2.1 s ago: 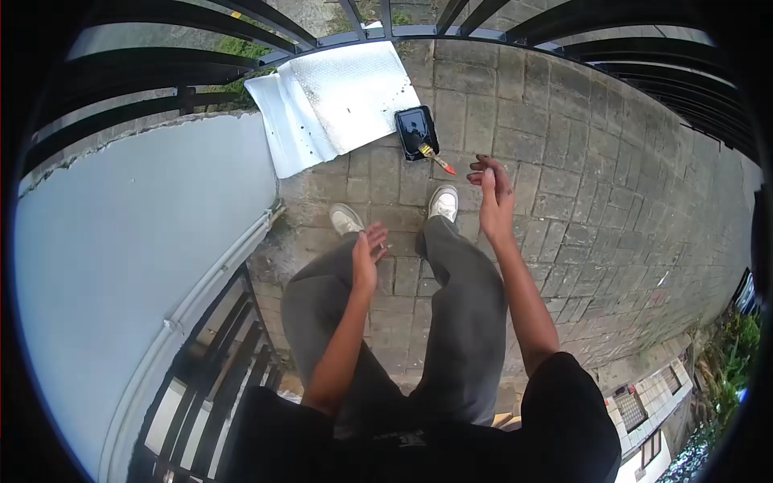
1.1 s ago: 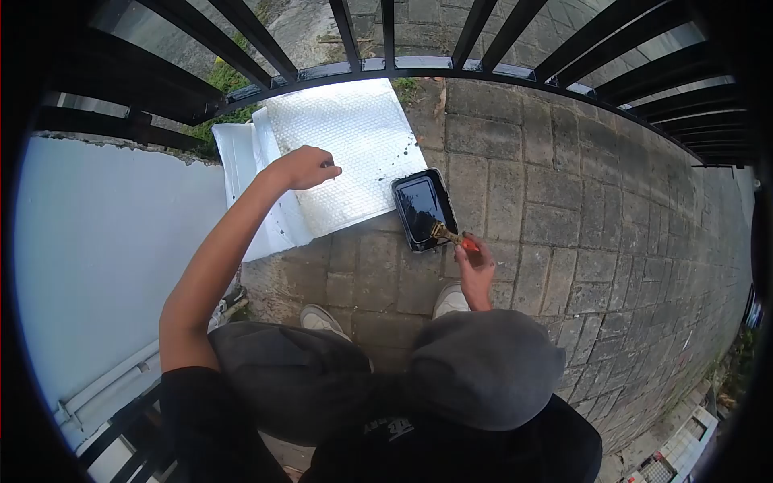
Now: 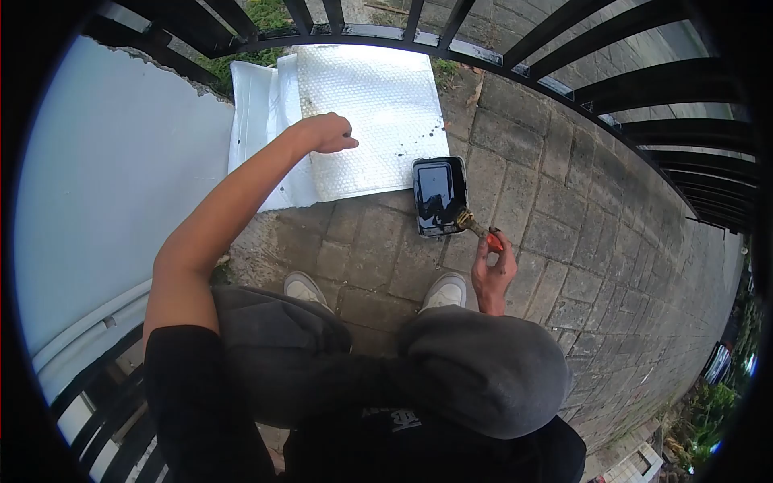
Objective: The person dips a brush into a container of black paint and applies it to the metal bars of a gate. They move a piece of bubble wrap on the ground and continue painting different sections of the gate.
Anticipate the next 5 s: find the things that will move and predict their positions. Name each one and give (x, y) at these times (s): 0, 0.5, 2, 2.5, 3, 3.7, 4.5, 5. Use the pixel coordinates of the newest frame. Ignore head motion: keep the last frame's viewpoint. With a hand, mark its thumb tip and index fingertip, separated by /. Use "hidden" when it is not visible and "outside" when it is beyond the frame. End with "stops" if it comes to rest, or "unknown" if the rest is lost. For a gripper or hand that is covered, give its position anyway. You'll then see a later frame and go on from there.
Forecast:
paintbrush with red-tipped wooden handle: (473, 226) (465, 229) hidden hidden (466, 242) (464, 244) (475, 236) (472, 221)
left hand: (354, 143)/(340, 140) (370, 147)/(354, 143) unknown

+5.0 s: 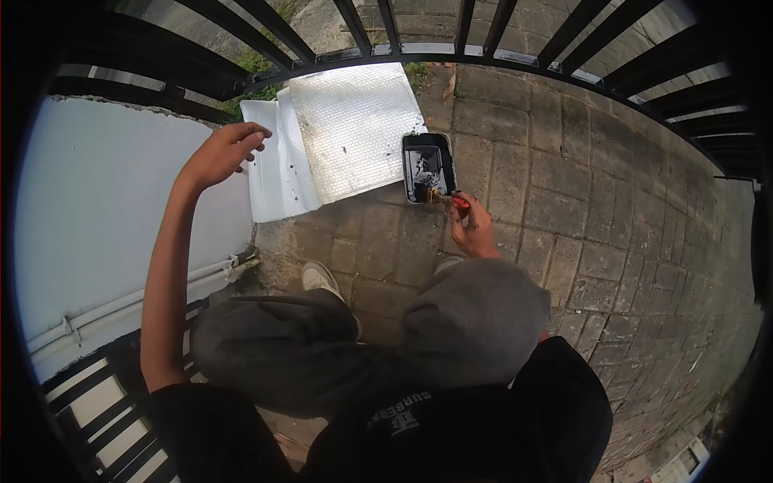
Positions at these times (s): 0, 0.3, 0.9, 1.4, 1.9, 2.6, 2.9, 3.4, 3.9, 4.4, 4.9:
paintbrush with red-tipped wooden handle: (443, 198) (451, 198) (450, 199) (454, 203) (459, 188) (446, 177) (443, 177) (467, 184) stops
rectangular container of black paint: (429, 168) (429, 168) (429, 168) (425, 165) (425, 165) (427, 164) (428, 164) (433, 169) (442, 171) stops
left hand: (259, 135)/(266, 136) (389, 158)/(379, 161) (404, 188)/(401, 191) (405, 191)/(402, 194) (404, 196)/(402, 200) (404, 200)/(399, 201) (404, 200)/(400, 201) (416, 206)/(413, 207) (430, 217)/(429, 215) (411, 204)/(408, 205) (333, 154)/(330, 143)
right hand: (452, 210)/(455, 196) (458, 205)/(465, 195) (474, 198)/(474, 203) (475, 202)/(474, 208) (487, 184)/(486, 192) (452, 165)/(460, 164) (451, 169)/(458, 166) (482, 189)/(490, 184) (480, 198)/(491, 194) (483, 201)/(494, 195) (474, 189)/(485, 185)

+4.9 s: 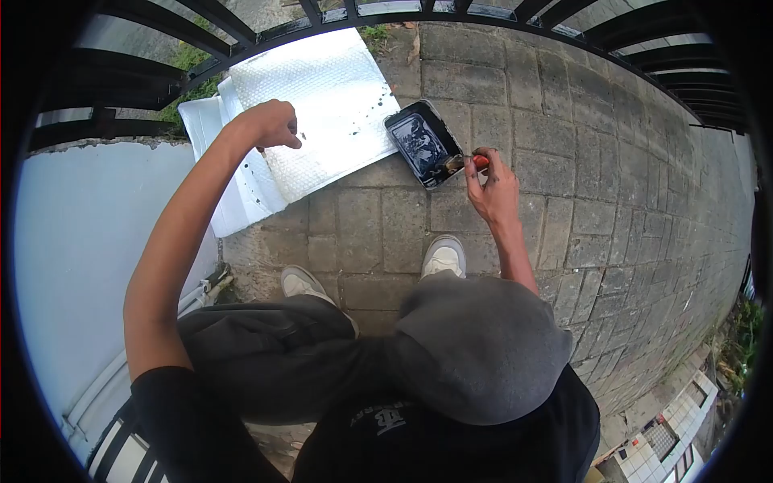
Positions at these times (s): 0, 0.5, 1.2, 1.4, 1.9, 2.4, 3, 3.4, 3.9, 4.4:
paintbrush with red-tipped wooden handle: (461, 162) (455, 169) (467, 161) (465, 161) (463, 173) (490, 184) (479, 201) (479, 199) (477, 194) (463, 178)
rectangular container of black paint: (425, 144) (425, 144) (425, 144) (425, 144) (425, 144) (433, 156) (436, 166) (433, 162) stops
left hand: (292, 145)/(286, 132) (295, 118)/(284, 113) (283, 115)/(274, 109) (285, 119)/(277, 110) (394, 85)/(380, 100) (412, 112)/(406, 124) (414, 134)/(407, 133) (404, 118)/(401, 131) (393, 130)/(396, 135) (319, 58)/(303, 57)
right hand: (467, 162)/(478, 156) (459, 185)/(468, 168) (480, 177)/(487, 167) (478, 174)/(484, 165) (484, 184)/(485, 179) (508, 200)/(509, 193) (493, 213)/(495, 204) (494, 212)/(496, 204) (494, 210)/(496, 201) (467, 186)/(479, 176)

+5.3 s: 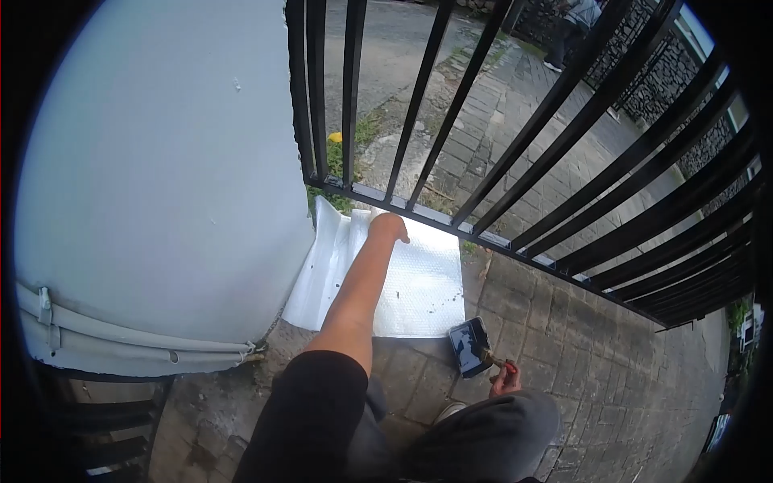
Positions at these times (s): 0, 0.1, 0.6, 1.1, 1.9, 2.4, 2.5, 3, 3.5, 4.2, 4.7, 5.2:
paintbrush with red-tipped wooden handle: (494, 360) (494, 359) (495, 362) (496, 362) (500, 360) (601, 227) (619, 154) hidden hidden hidden hidden hidden
left hand: (404, 244)/(392, 235) (404, 245)/(393, 236) (401, 250)/(391, 241) (393, 255)/(377, 245) (405, 270)/(392, 265) (415, 289)/(409, 279) (418, 288)/(412, 277) (436, 286)/(428, 274) (441, 277)/(435, 264) (437, 271)/(428, 257) stops
right hand: (503, 369)/(508, 363) (502, 363)/(506, 357) (513, 322)/(517, 316) (518, 354)/(520, 349) (516, 365)/(519, 359) (632, 249)/(626, 239) (664, 188)/(655, 174) unknown

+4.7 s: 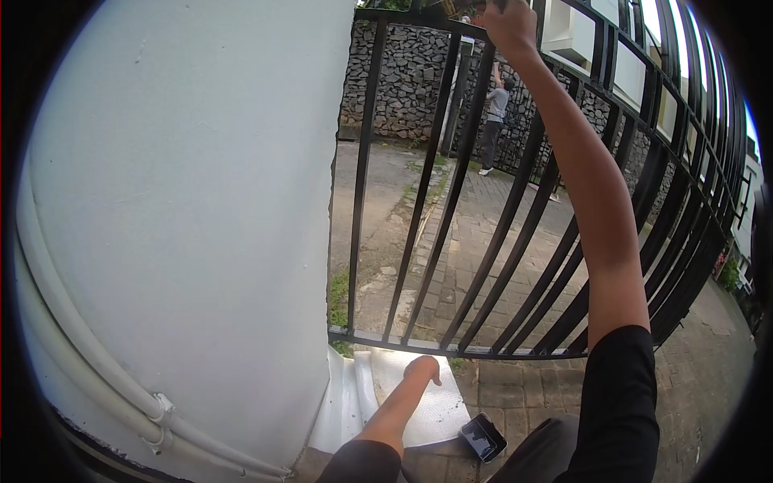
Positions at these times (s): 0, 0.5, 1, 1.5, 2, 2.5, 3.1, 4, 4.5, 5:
paintbrush with red-tipped wooden handle: (465, 7) (428, 31) (424, 17) outside outside outside outside outside outside outside
left hand: (437, 385)/(424, 375) (438, 384)/(424, 374) (438, 383)/(423, 373) (464, 383)/(445, 390) (370, 455)/(368, 451) unknown
right hand: outside (446, 34)/(438, 18) (437, 18)/(438, 6) outside outside outside outside outside outside outside

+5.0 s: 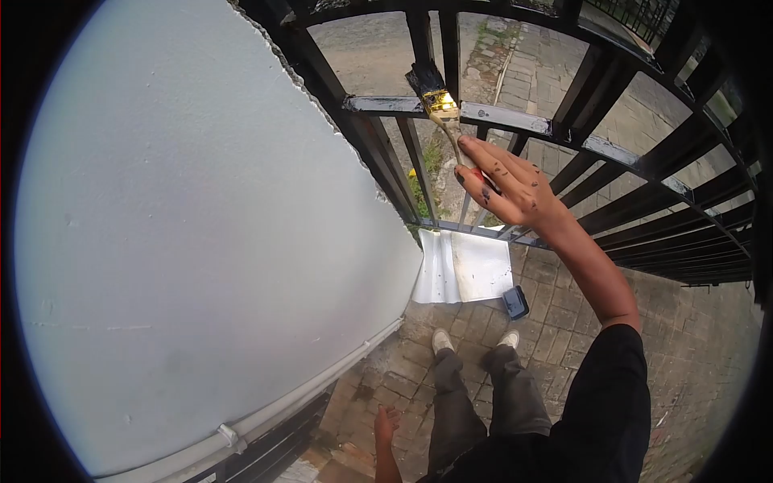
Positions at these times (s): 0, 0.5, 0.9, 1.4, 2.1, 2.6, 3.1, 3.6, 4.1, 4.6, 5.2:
paintbrush with red-tipped wooden handle: (447, 118) (444, 129) (469, 103) (459, 145) (469, 156) (482, 157) (483, 156) (467, 166) (423, 177) (427, 166) (397, 161)
left hand: (380, 406)/(393, 407) (378, 408)/(391, 412) (375, 408)/(389, 412) (375, 407)/(389, 411) (377, 403)/(390, 408) (378, 398)/(390, 402) (379, 399)/(391, 404) (407, 388)/(409, 387) (453, 384)/(438, 370) stops
right hand: (470, 174)/(464, 169) (468, 178)/(465, 172) (491, 151)/(495, 137) (476, 187)/(478, 180) (482, 195)/(486, 189) (504, 192)/(505, 188) (500, 190)/(502, 187) (478, 201)/(481, 200) (439, 206)/(433, 203) (445, 198)/(441, 192) (424, 181)/(410, 180)

